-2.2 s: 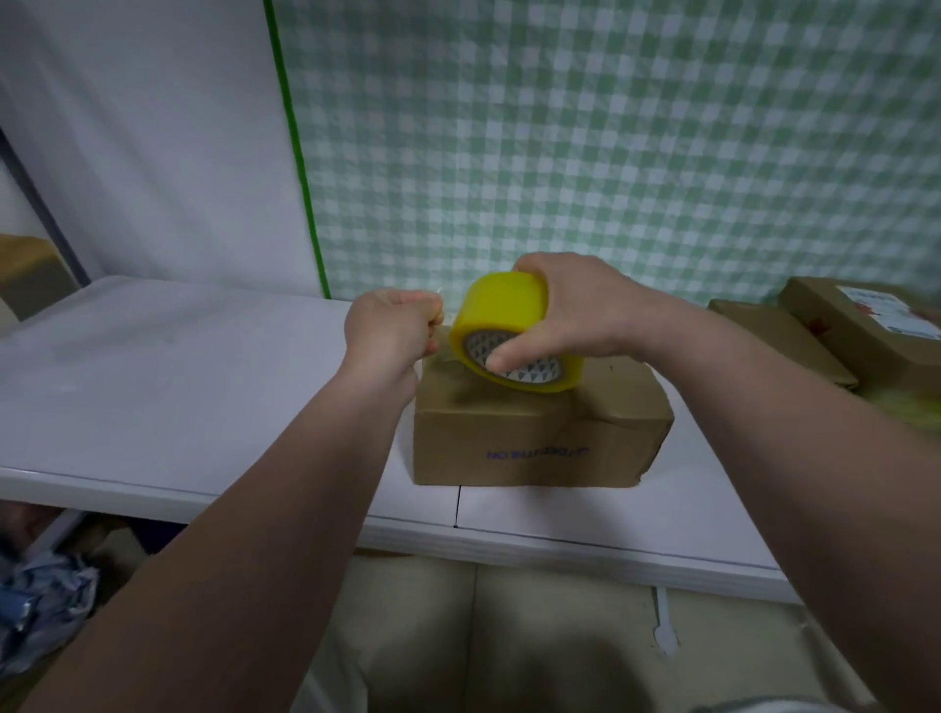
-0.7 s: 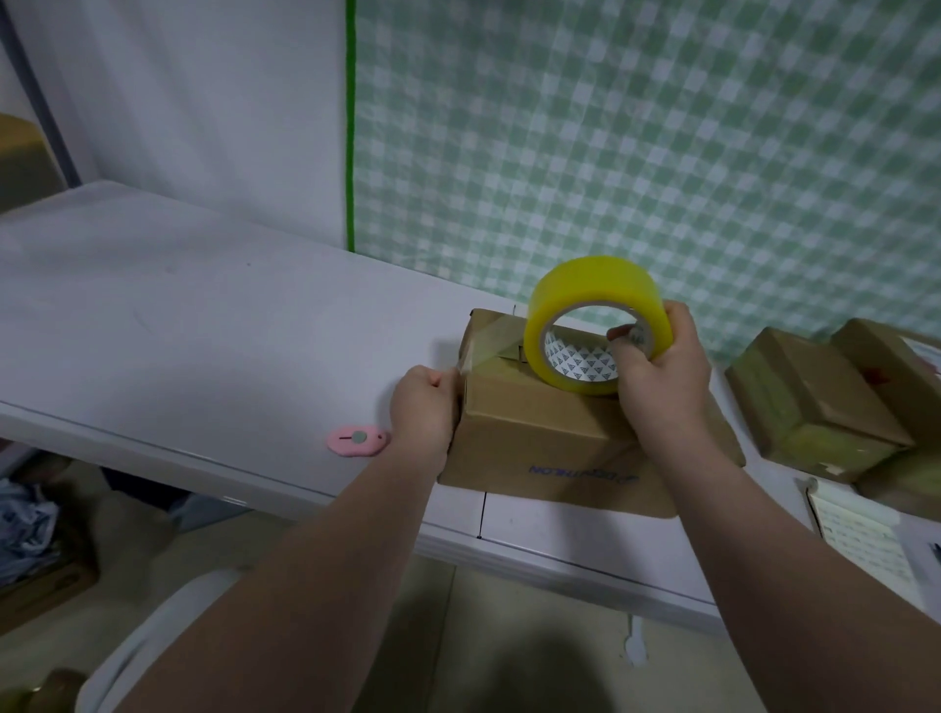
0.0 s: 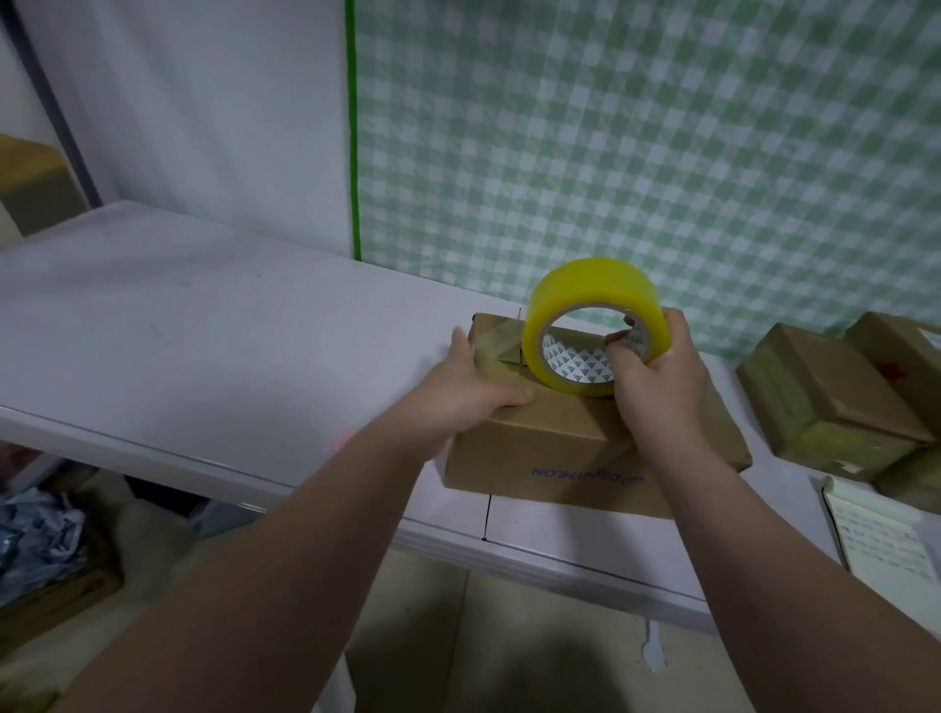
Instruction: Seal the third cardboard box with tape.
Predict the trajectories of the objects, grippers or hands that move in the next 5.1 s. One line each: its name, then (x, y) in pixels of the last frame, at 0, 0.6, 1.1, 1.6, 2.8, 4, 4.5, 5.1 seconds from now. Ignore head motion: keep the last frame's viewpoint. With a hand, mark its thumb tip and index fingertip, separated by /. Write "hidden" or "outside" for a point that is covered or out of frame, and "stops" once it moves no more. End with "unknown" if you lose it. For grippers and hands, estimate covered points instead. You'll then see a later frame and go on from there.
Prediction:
yellow tape roll: (594, 326) (691, 344) (783, 375) (782, 375) (776, 447) (743, 487) (825, 432) (903, 183)
cardboard box with blue lettering: (581, 423) (581, 423) (581, 423) (581, 423) (581, 423) (545, 404) (572, 399) (680, 429)
left hand: (533, 386)/(485, 334) (569, 400)/(512, 335) (592, 398)/(549, 338) (661, 415)/(616, 358) (653, 403)/(610, 335) (722, 489)/(734, 420) (723, 473)/(724, 401) (812, 445)/(749, 262)
right hand: (618, 335)/(626, 321) (734, 331)/(731, 293) (845, 373)/(831, 331) (836, 374)/(824, 342) (844, 449)/(817, 413) (810, 495)/(801, 465) (854, 403)/(897, 352) outside/(930, 129)

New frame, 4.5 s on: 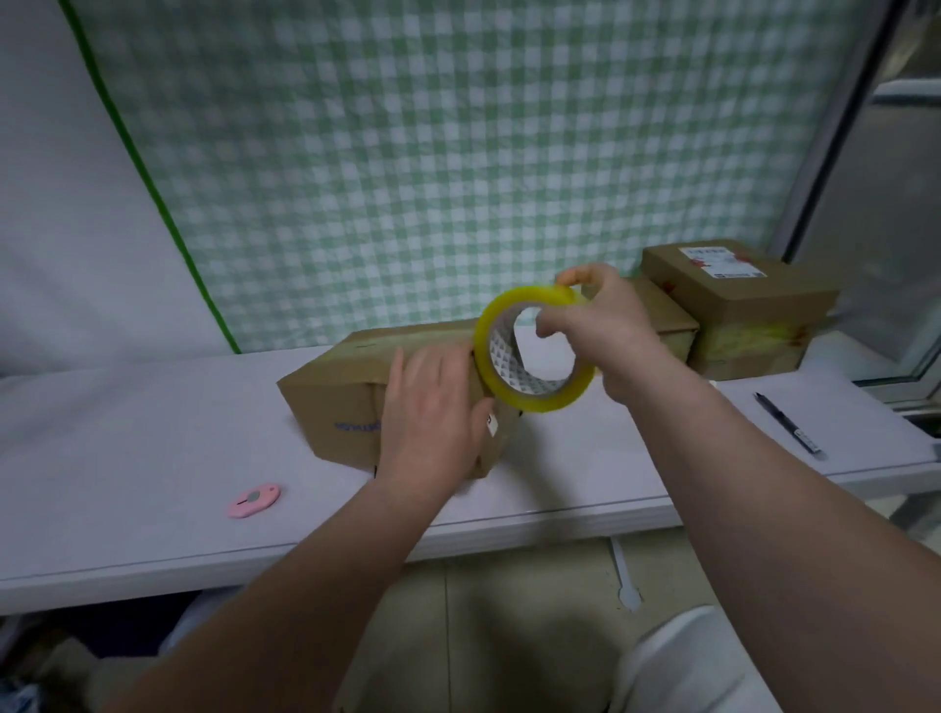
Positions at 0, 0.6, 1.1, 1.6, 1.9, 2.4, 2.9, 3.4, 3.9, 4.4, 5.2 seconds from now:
yellow tape roll: (534, 348) (435, 192) (425, 218) (520, 330) (515, 374) (518, 375) (514, 366) (402, 252) (360, 314) (362, 350) (543, 345)
cardboard box with blue lettering: (394, 395) (423, 387) (444, 407) (440, 404) (440, 406) (439, 400) (434, 398) (374, 363) (429, 428) (453, 436) (462, 430)
left hand: (492, 404)/(470, 353) (441, 359)/(393, 262) (415, 344)/(387, 293) (423, 333)/(394, 280) (427, 339)/(396, 282) (454, 274)/(444, 266) (457, 342)/(485, 267) (363, 274)/(369, 244) (356, 367)/(357, 363) (396, 415)/(391, 386) (420, 406)/(397, 358)
right hand: (535, 322)/(552, 279) (416, 107)/(451, 154) (431, 131)/(440, 172) (510, 213)/(516, 267) (525, 276)/(534, 330) (534, 284)/(547, 340) (524, 277)/(523, 322) (404, 257)/(432, 220) (374, 296)/(374, 255) (387, 367)/(393, 314) (573, 325)/(567, 307)

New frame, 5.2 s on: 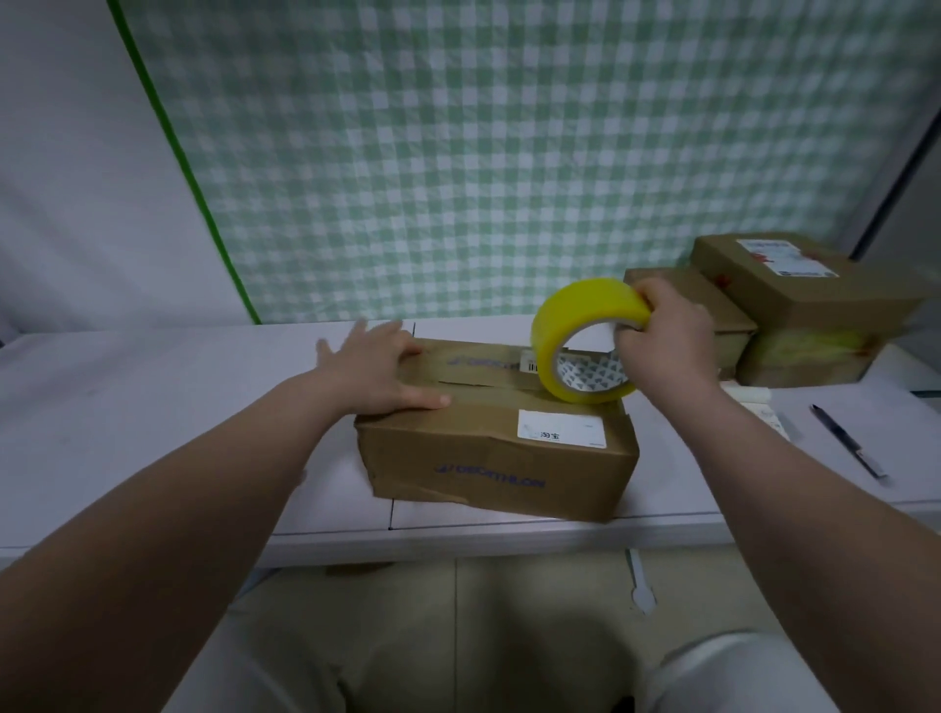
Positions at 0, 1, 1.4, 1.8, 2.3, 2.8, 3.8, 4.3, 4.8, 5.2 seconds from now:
yellow tape roll: (591, 341) (685, 368) (677, 406) (676, 413) (669, 418) (629, 429) (540, 445) stops
cardboard box with blue lettering: (497, 428) (503, 429) (504, 430) (429, 375) stops
small pink box cutter: (273, 483) (273, 483) (273, 483) (273, 483) (273, 483) (273, 483) (425, 391) (559, 376) (595, 406) hidden
left hand: (454, 399)/(428, 344) (518, 410)/(491, 356) (520, 411)/(493, 355) (493, 393)/(436, 327) (542, 412)/(477, 362) (467, 367)/(468, 395) (456, 391)/(437, 377) (557, 400)/(546, 332) (545, 405)/(545, 369) (542, 410)/(528, 375)
right hand: (628, 322)/(621, 301) (697, 335)/(672, 290) (704, 374)/(663, 340) (716, 396)/(671, 353) (714, 409)/(672, 362) (670, 413)/(644, 371) (509, 389)/(536, 370) (559, 358)/(540, 372) (595, 418)/(594, 400) (517, 466)/(549, 436)

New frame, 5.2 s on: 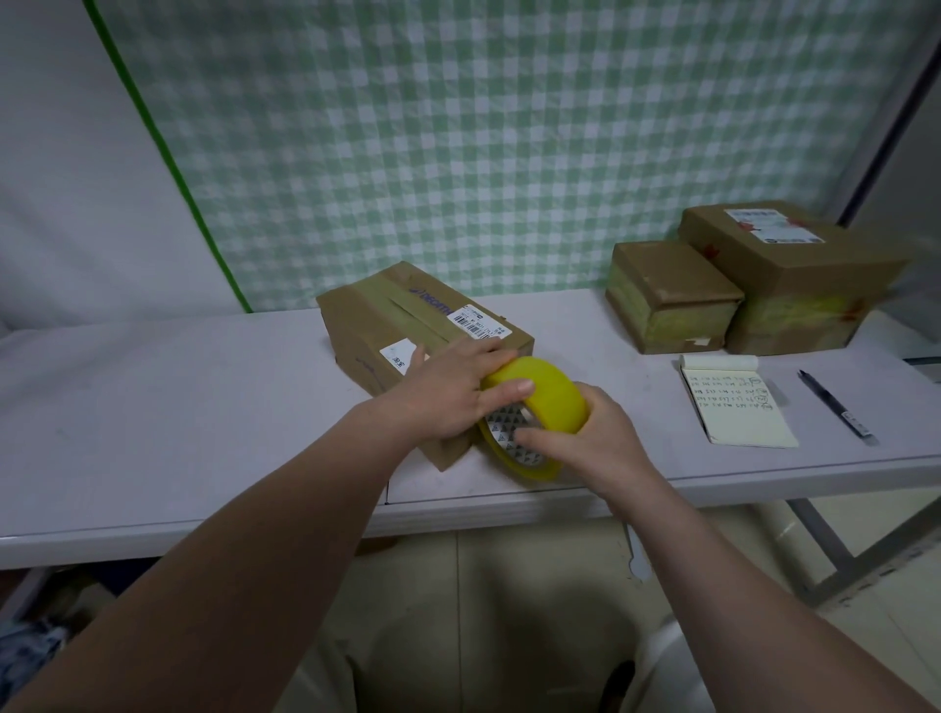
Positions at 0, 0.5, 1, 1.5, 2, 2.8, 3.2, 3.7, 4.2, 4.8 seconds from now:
yellow tape roll: (532, 418) (510, 265) (453, 153) (541, 236) (525, 330) (507, 365) (498, 399) (485, 393) (452, 406) (455, 408)
cardboard box with blue lettering: (423, 354) (446, 334) (453, 317) (447, 320) (455, 313) (458, 310) (462, 310) (461, 307) stops
left hand: (530, 380)/(517, 349) (463, 410)/(432, 279) (453, 327)/(406, 231) (436, 287)/(399, 219) (440, 281)/(405, 217) (497, 226)/(473, 182) (500, 242)/(474, 191) (491, 275)/(473, 208) (422, 309)/(417, 305) (457, 347)/(466, 338)
right hand: (506, 435)/(538, 406) (462, 229)/(480, 229) (427, 153)/(455, 128) (477, 177)/(503, 196) (482, 290)/(504, 292) (501, 303)/(501, 359) (489, 324)/(499, 375) (482, 315)/(487, 362) (447, 336)/(436, 366) (527, 355)/(507, 342)

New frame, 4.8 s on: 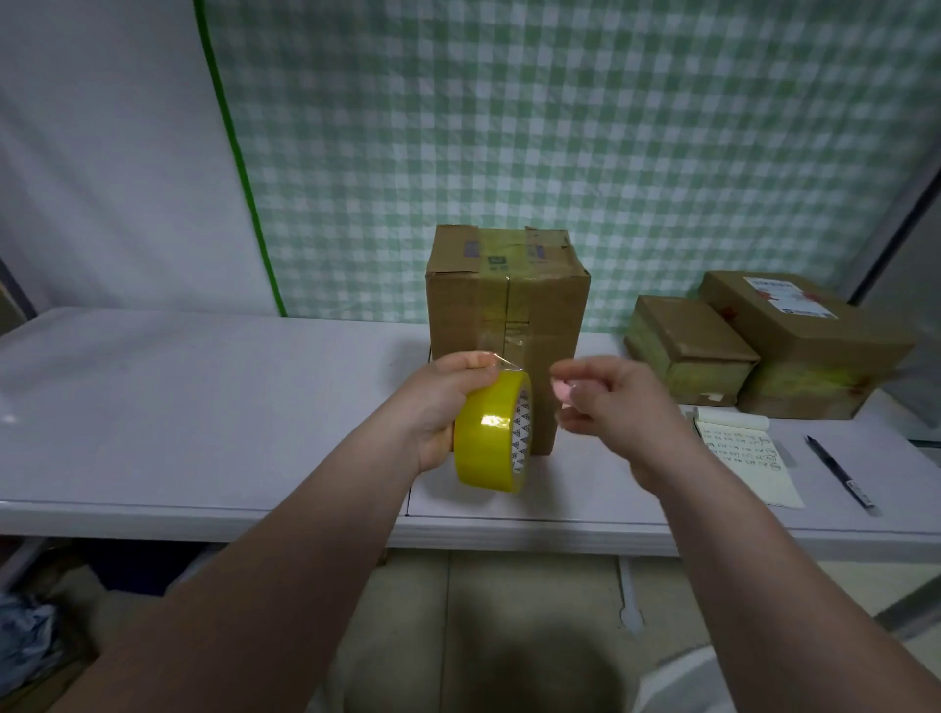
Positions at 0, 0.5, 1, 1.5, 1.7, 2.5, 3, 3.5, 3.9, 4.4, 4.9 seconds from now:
yellow tape roll: (493, 429) (497, 426) (489, 427) (455, 455) (473, 470) (463, 481) (361, 416) (308, 412) stops
small pink box cutter: (563, 390) (525, 329) (523, 335) (525, 358) (527, 367) (531, 403) (447, 426) (389, 415) (318, 414) hidden hidden
left hand: (500, 373)/(507, 366) (503, 371)/(518, 368) (501, 373)/(508, 370) (487, 404)/(492, 393) (498, 423)/(504, 406) (479, 447)/(485, 417) (365, 419)/(351, 372) (366, 420)/(371, 387) (319, 410)/(315, 384) (531, 279)/(505, 248) (507, 330)/(486, 249)
right hand: (564, 388)/(550, 375) (510, 323)/(504, 314) (508, 317)/(507, 323) (564, 386)/(536, 390) (508, 401)/(508, 419) (485, 401)/(497, 429) (446, 425)/(426, 420) (375, 422)/(376, 406) (429, 386)/(432, 378) (522, 264)/(554, 240) (502, 317)/(560, 254)

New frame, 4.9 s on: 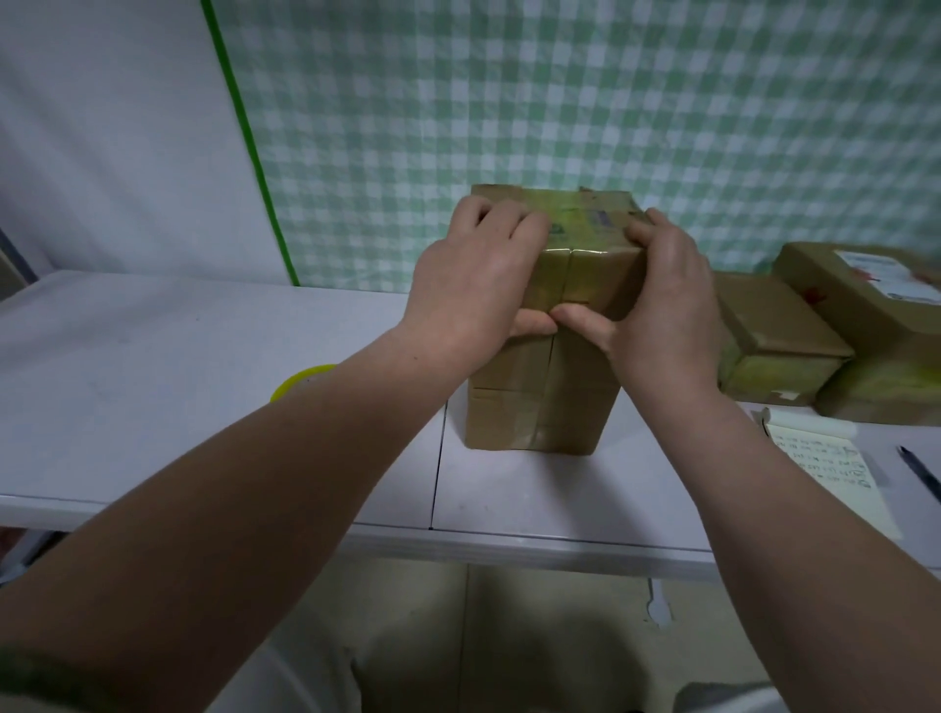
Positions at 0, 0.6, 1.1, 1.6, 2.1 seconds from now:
cardboard box with blue lettering: (551, 323) (570, 350) (544, 436) (651, 350) (692, 332)
left hand: (558, 321)/(536, 216) (475, 272)/(454, 247) (491, 423)/(496, 427) (617, 346)/(620, 351) (679, 323)/(669, 331)
right hand: (553, 305)/(631, 225) (632, 395)/(684, 407) (637, 448)/(627, 448) (754, 400)/(733, 415) (738, 429)/(729, 423)

